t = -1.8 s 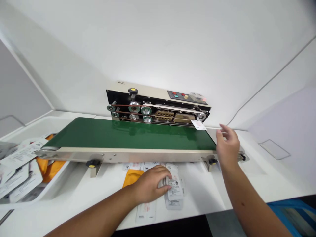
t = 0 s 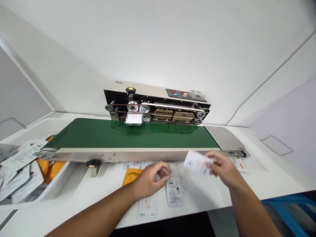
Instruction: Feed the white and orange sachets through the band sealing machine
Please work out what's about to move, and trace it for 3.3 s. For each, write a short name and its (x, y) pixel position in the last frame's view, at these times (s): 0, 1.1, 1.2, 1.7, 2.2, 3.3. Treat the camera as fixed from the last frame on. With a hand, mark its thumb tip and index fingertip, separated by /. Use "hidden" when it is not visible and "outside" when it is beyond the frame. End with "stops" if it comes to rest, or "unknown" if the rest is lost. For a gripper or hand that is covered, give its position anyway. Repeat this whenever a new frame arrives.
white sachet: (198, 163) (186, 122) stops
white sachet: (174, 191) (174, 191) (174, 191) (174, 179) (178, 179) (174, 169)
left hand: (167, 178)/(169, 173) (169, 187)/(172, 183) (170, 189)/(173, 186) (169, 182)/(171, 183) (170, 187)/(173, 172) (169, 169)/(165, 170)
right hand: (205, 161)/(204, 157) (201, 146)/(200, 138) (187, 168)/(182, 161) (174, 182)/(170, 165) (185, 176)/(180, 171) (180, 177)/(178, 167)

